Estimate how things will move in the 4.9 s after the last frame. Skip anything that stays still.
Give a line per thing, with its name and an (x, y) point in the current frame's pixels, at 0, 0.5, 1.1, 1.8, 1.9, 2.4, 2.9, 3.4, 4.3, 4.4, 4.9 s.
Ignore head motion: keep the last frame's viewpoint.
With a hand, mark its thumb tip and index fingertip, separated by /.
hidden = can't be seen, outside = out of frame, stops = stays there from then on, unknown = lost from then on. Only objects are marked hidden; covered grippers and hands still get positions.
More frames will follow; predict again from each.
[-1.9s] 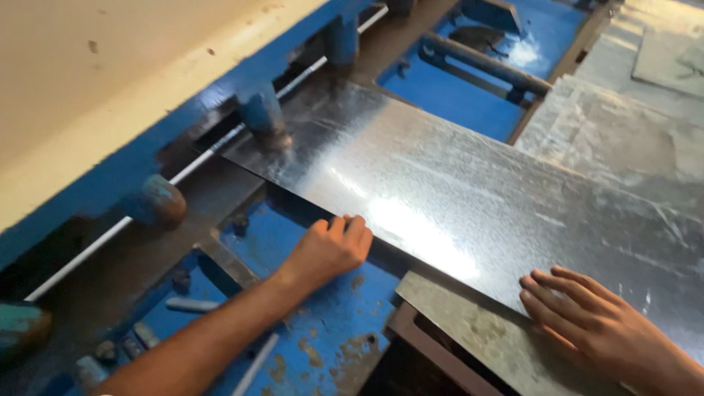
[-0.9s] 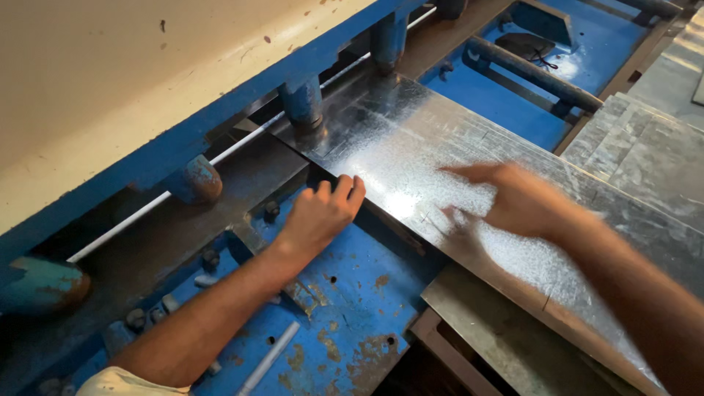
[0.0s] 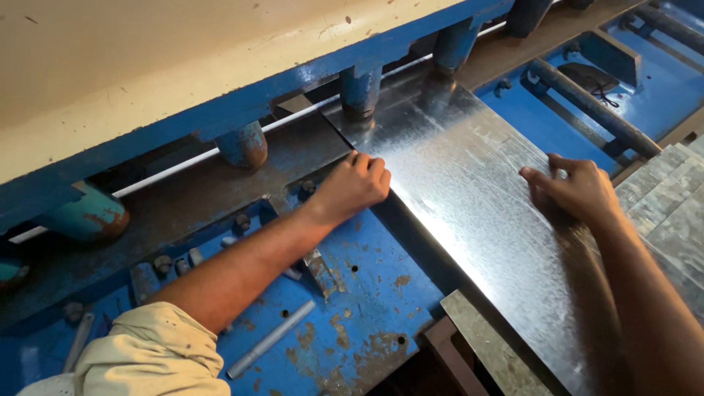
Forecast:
long shiny galvanized metal sheet: (495, 220) (488, 222) (483, 217) (477, 216) (476, 218) (474, 211) stops
left hand: (372, 175)/(369, 175) (350, 153)/(350, 148) (361, 162)/(363, 143) (368, 175)/(371, 154) (367, 175)/(371, 155) (368, 174)/(371, 153) (366, 172)/(371, 150) (364, 175)/(368, 155) (370, 177)/(376, 165) stops
right hand: (525, 172)/(551, 162) (500, 159)/(524, 145) (493, 146)/(514, 132) (488, 141)/(507, 130) (487, 140)/(507, 129) (488, 138)/(505, 133) (489, 138)/(508, 130) (485, 137)/(503, 126) (495, 133)/(508, 124) stops

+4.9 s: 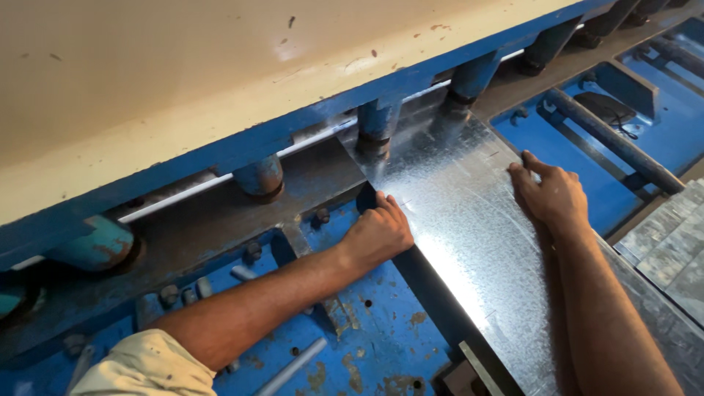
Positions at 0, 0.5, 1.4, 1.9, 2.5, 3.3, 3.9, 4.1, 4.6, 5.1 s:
long shiny galvanized metal sheet: (495, 242) (501, 256) (506, 250) (492, 242) (492, 242) (500, 248) (495, 246) (496, 247) (491, 251) (511, 259)
left hand: (382, 202)/(390, 195) (382, 209)/(387, 193) (402, 222)/(402, 228) (368, 187)/(369, 183) (368, 181)/(369, 174) (371, 187)/(372, 176) (379, 212)/(383, 190) (379, 212)/(384, 191) (376, 210)/(380, 190) (427, 262)/(439, 243)
right hand: (511, 166)/(523, 155) (518, 158)/(531, 145) (542, 207)/(551, 171) (518, 176)/(527, 161) (517, 173)/(520, 161) (517, 173)/(522, 161) (519, 171)/(521, 159) (518, 170)/(521, 158) (524, 167)/(531, 150) (600, 256)/(606, 218)

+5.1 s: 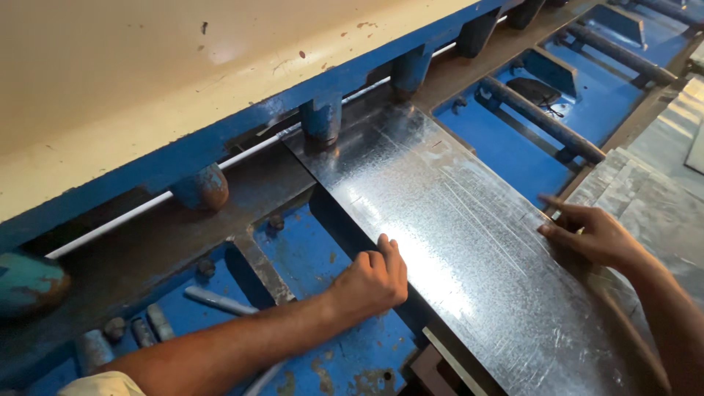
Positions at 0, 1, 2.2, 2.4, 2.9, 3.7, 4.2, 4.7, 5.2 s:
long shiny galvanized metal sheet: (464, 244) (448, 236) stops
left hand: (384, 258)/(393, 237) (342, 214)/(349, 196) (327, 193)/(332, 178) (326, 192)/(328, 179) (328, 195)/(332, 177) (324, 192)/(331, 178) stops
right hand: (542, 231)/(545, 195) (472, 178)/(480, 149) (461, 157)/(460, 144) stops

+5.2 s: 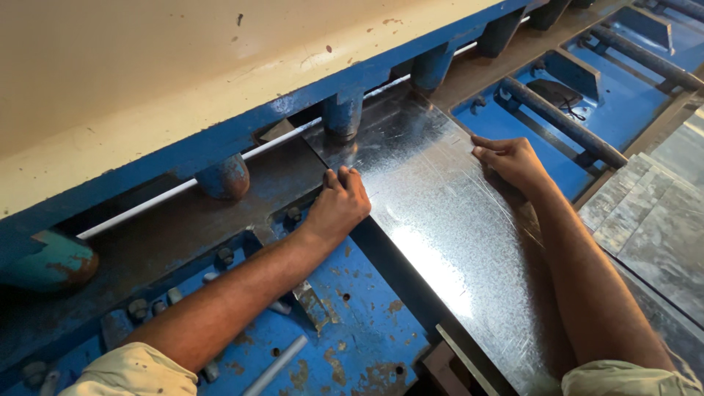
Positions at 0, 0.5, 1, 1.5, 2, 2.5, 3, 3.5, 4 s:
long shiny galvanized metal sheet: (460, 233) (462, 230) (458, 230) (450, 231) (468, 249) (470, 236) (483, 244) (465, 224) (456, 222)
left hand: (339, 181)/(347, 170) (343, 185)/(348, 169) (352, 197)/(354, 190) (354, 196)/(352, 198) (366, 213)/(365, 215) (394, 236)/(406, 237) (390, 231)/(385, 235) (383, 220)/(381, 216) (365, 196)/(364, 186)
right hand: (475, 152)/(474, 138) (477, 156)/(477, 142) (470, 152)/(479, 134) (469, 151)/(477, 136) (474, 147)/(477, 139) (557, 212)/(556, 200) (546, 228)/(543, 189) (485, 171)/(498, 145) (486, 164)/(491, 148)

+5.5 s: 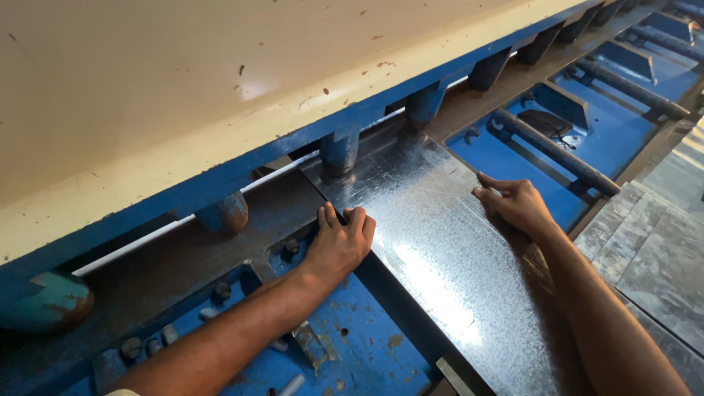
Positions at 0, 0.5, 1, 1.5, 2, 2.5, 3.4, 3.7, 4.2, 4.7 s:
long shiny galvanized metal sheet: (453, 264) (453, 258) (452, 257) (454, 264) (454, 264) (453, 266) (454, 257) (456, 257) (452, 266) (471, 268)
left hand: (353, 224)/(352, 215) (353, 221)/(352, 214) (351, 222)/(350, 215) (353, 225)/(351, 215) (352, 231)/(352, 214) (352, 228)/(352, 215) (356, 232)/(352, 233) (356, 234)/(355, 234) (357, 237)/(352, 236) (360, 230)/(357, 233)

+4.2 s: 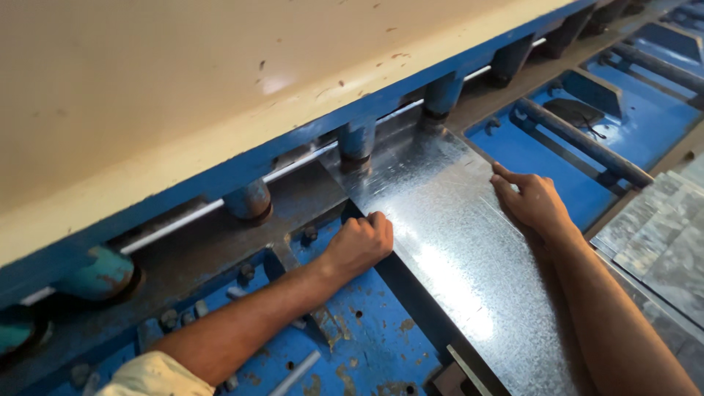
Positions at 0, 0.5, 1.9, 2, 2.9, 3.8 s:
long shiny galvanized metal sheet: (468, 255) (486, 257) (468, 249) (468, 247) (471, 254) (472, 258)
left hand: (373, 226)/(368, 225) (376, 219)/(373, 222) (356, 206)/(352, 190) stops
right hand: (496, 179)/(495, 170) (503, 177)/(507, 161) (494, 187)/(499, 170) (489, 183)/(493, 168) stops

